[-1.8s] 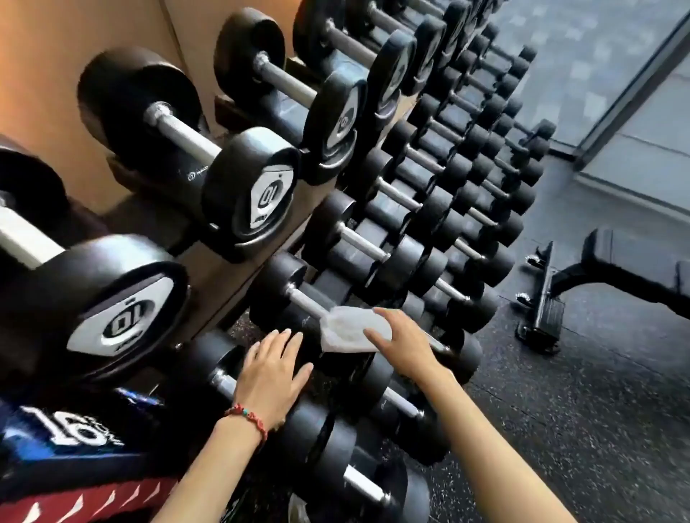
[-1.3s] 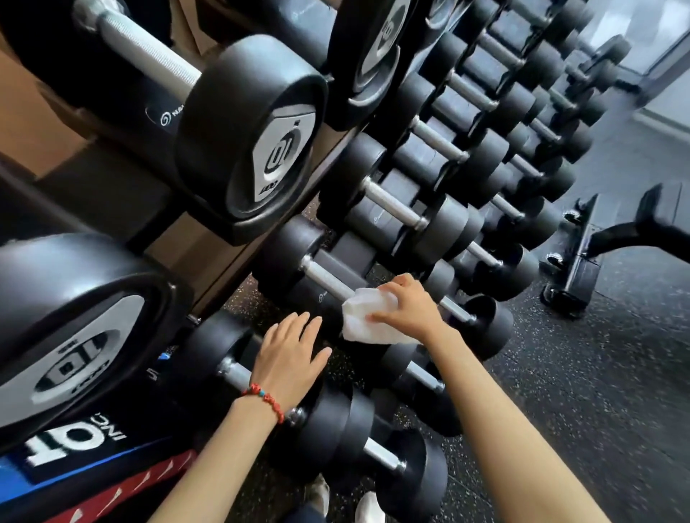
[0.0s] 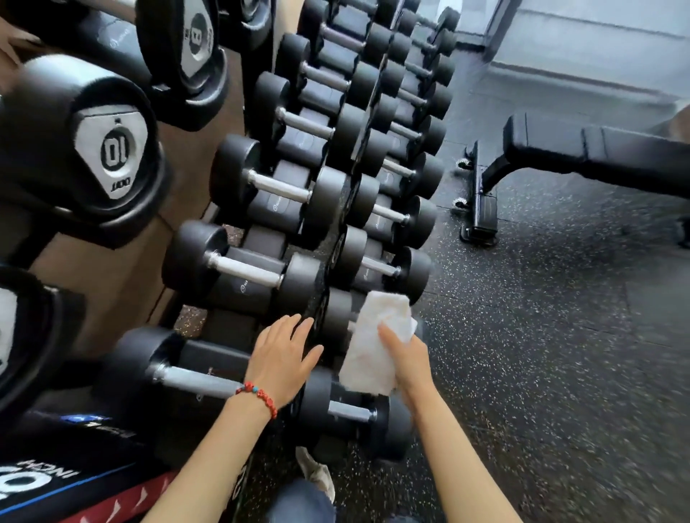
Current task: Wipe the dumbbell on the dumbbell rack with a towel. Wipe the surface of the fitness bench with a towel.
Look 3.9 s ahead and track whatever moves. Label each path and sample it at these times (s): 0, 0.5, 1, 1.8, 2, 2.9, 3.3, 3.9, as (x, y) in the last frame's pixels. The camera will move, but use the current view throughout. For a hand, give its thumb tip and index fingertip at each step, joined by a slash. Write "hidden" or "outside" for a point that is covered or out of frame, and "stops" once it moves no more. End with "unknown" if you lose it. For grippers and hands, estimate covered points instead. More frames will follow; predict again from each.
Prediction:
white towel: (375, 343) (566, 499) outside outside outside outside outside outside
left hand: (320, 341)/(309, 310) (510, 465)/(496, 417) outside outside outside outside outside outside
right hand: (379, 326)/(381, 324) (569, 480)/(575, 477) outside outside outside outside outside outside

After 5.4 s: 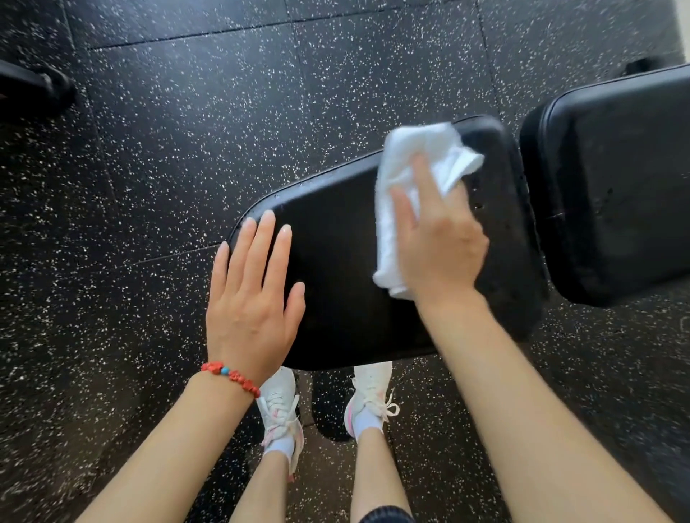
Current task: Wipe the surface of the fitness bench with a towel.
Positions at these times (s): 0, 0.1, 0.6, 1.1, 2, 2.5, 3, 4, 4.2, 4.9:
white towel: (415, 199) (325, 233) (463, 223) (511, 279) (524, 256) (513, 179) (561, 317) (601, 220) (583, 173) (625, 142)
left hand: (292, 272)/(277, 224) (291, 274)/(268, 225) (281, 282)/(255, 232) (300, 308)/(278, 255) (346, 297)/(332, 244) (411, 278)/(398, 225) (476, 261)/(451, 212) (513, 226)/(493, 179) (531, 210)/(510, 163) (547, 196)/(522, 157)
right hand: (395, 187)/(418, 158) (326, 222)/(342, 196) (447, 204)/(470, 176) (500, 266)/(518, 239) (512, 240)/(526, 213) (517, 148)/(521, 127) (554, 300)/(556, 277) (577, 212)/(606, 185) (562, 165)/(589, 134) (620, 130)/(619, 94)

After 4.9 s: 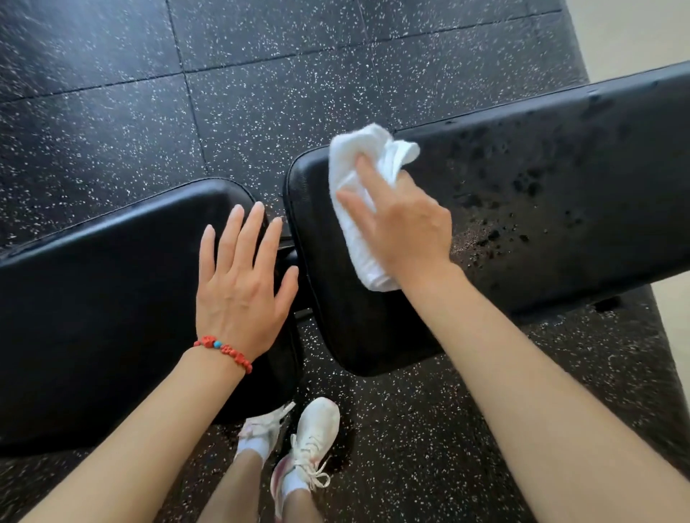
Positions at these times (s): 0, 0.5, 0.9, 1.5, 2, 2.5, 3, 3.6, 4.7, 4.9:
white towel: (365, 201) (388, 261) (402, 289) (439, 292) (446, 230) (421, 178) (455, 149) (487, 141) (609, 115) outside
left hand: (288, 259)/(267, 218) (288, 262)/(270, 221) (314, 256)/(306, 213) (403, 237)/(389, 191) (400, 240)/(387, 193) (403, 208)/(374, 167) (402, 208)/(377, 163) (433, 196)/(408, 156) (537, 163)/(518, 120) (537, 164)/(518, 120)
right hand: (341, 192)/(358, 153) (371, 253)/(390, 226) (388, 271)/(408, 252) (425, 277)/(444, 254) (440, 219)/(455, 198) (414, 170)/(428, 149) (442, 130)/(450, 103) (474, 123)/(477, 111) (615, 94)/(609, 86) outside

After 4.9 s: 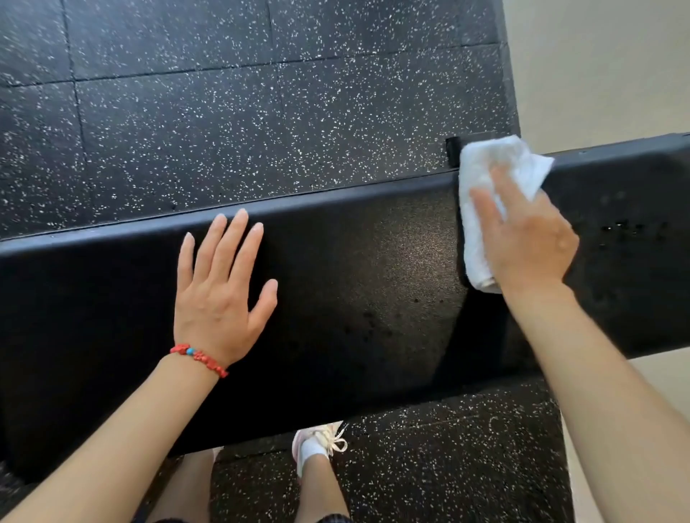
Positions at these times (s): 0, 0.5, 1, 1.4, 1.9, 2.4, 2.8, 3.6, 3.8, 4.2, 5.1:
white towel: (495, 205) (477, 257) (377, 319) (234, 386) (334, 383) (454, 355) (527, 321) (505, 241) (542, 261) (603, 230) (594, 182)
left hand: (267, 272)/(252, 221) (234, 298)/(219, 251) (210, 344)/(200, 296) (178, 383)/(171, 337) (276, 380)/(268, 335) (350, 363)/(341, 318) (414, 316)/(398, 270) (411, 314)/(395, 270) (425, 306)/(400, 268) (486, 252)/(471, 210) (479, 250)/(473, 207)
right hand: (477, 185)/(497, 155) (460, 233)/(481, 206) (357, 301)/(376, 274) (215, 379)/(236, 351) (325, 375)/(339, 347) (448, 343)/(458, 323) (516, 307)/(526, 289) (503, 229)/(506, 203) (536, 249)/(539, 224) (580, 216)/(621, 181) (586, 160)/(590, 142)

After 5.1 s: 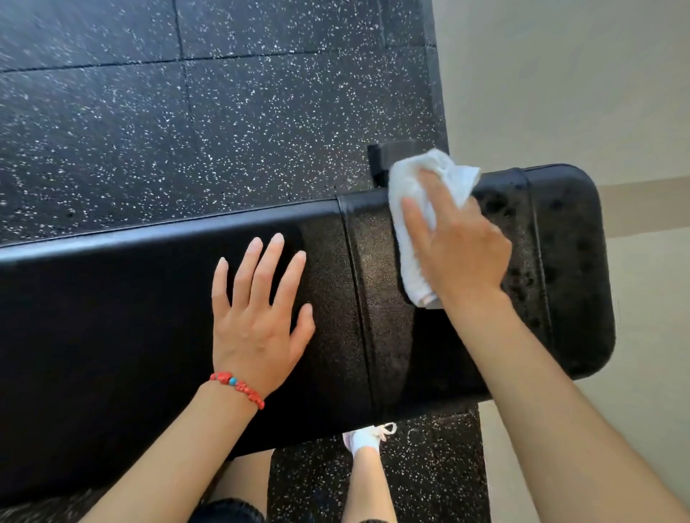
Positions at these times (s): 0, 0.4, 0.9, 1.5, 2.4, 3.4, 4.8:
white towel: (424, 222) (456, 223) (424, 282) (459, 338) (539, 372) (571, 297) (606, 375)
left hand: (300, 293)/(294, 247) (299, 294)/(292, 250) (333, 305)/(321, 261) (333, 358)/(318, 316) (415, 367)/(403, 324) (477, 292)/(462, 248) (479, 328)/(468, 284)
right hand: (406, 200)/(425, 176) (447, 210)/(460, 181) (415, 268)/(423, 235) (446, 327)/(461, 295) (529, 359)/(540, 340) (555, 281)/(561, 251) (594, 359)/(607, 325)

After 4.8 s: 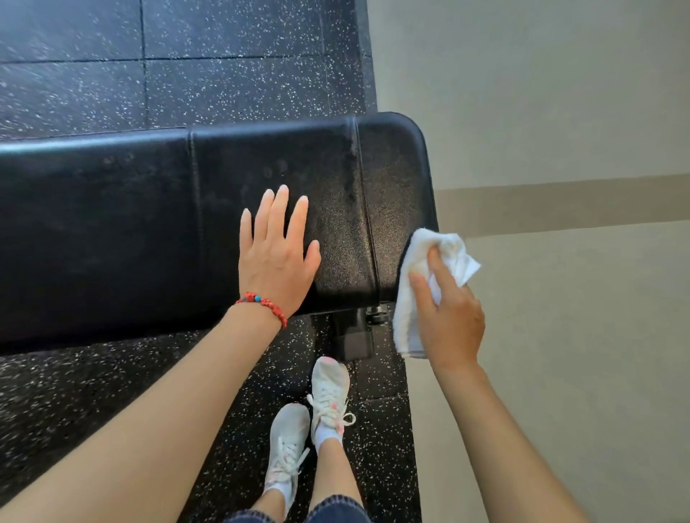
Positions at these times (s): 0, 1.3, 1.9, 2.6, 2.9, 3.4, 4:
white towel: (426, 289) outside hidden hidden outside outside outside
left hand: (309, 240)/(297, 200) outside unknown
right hand: (412, 272)/(428, 245) outside unknown

